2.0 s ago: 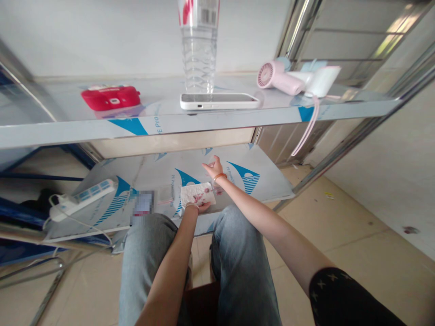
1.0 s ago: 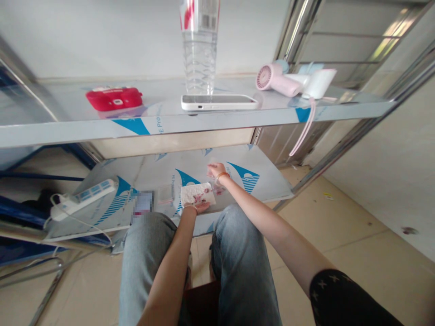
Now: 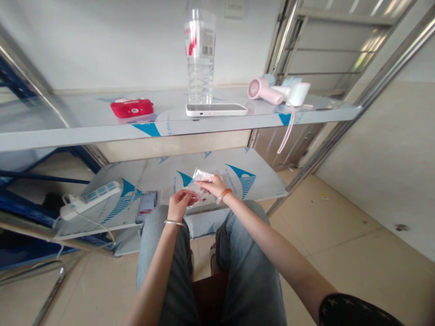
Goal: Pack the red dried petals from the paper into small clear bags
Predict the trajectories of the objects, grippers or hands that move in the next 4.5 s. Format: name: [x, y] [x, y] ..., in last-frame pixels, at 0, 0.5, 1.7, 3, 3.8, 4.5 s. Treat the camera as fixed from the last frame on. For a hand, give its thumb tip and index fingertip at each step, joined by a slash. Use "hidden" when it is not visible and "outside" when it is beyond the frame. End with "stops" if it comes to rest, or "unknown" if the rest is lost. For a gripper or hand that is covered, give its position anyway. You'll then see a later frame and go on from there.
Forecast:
small clear plastic bag: [201, 178] [190, 193] [193, 207] [189, 217] [181, 218] [182, 217]
left hand: [196, 192]/[194, 194] [184, 197]/[186, 200] [186, 207]/[186, 207] [189, 220]/[190, 223] [182, 218]/[187, 219] [182, 220]/[184, 213]
right hand: [195, 183]/[198, 187] [186, 190]/[188, 191] [196, 208]/[197, 208] [192, 220]/[194, 221] [182, 219]/[183, 221] [182, 223]/[188, 228]

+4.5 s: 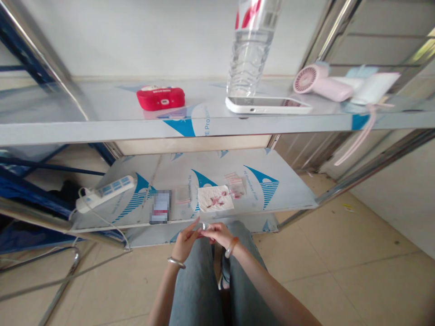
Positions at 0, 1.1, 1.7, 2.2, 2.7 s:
small clear plastic bag: [203, 226] [182, 194] [183, 198] stops
left hand: [203, 230]/[203, 219] [181, 198]/[176, 188] [204, 250]/[198, 253] [198, 254]/[193, 253] [192, 231]/[195, 232]
right hand: [202, 232]/[208, 238] [185, 199]/[186, 194] [239, 245]/[251, 243] [241, 241]/[244, 244] [240, 225]/[238, 230]

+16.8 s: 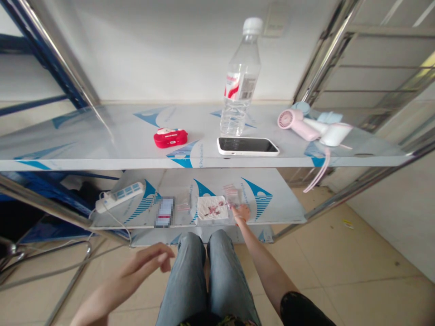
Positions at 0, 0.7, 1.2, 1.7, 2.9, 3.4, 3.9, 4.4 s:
small clear plastic bag: [235, 203] [220, 211] [213, 223] [215, 224] [209, 251] [214, 241] [213, 240] [212, 237]
right hand: [233, 206]/[239, 206] [230, 217]/[234, 217] [225, 224]/[226, 224] [233, 213]/[235, 218] [210, 247]/[214, 255] [216, 242]/[218, 249] [215, 243]/[217, 251] [213, 244]/[213, 251]

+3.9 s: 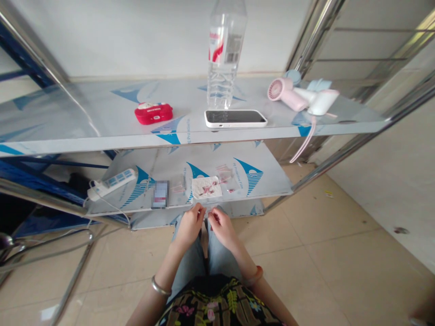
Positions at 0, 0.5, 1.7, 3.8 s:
small clear plastic bag: [207, 213] [206, 210] [210, 197] [223, 221]
left hand: [205, 210]/[205, 215] [202, 212]/[208, 209] [207, 195]/[210, 197] [190, 185]/[191, 185]
right hand: [209, 214]/[211, 221] [207, 216]/[207, 222] [199, 202]/[216, 186] [218, 221]/[222, 215]

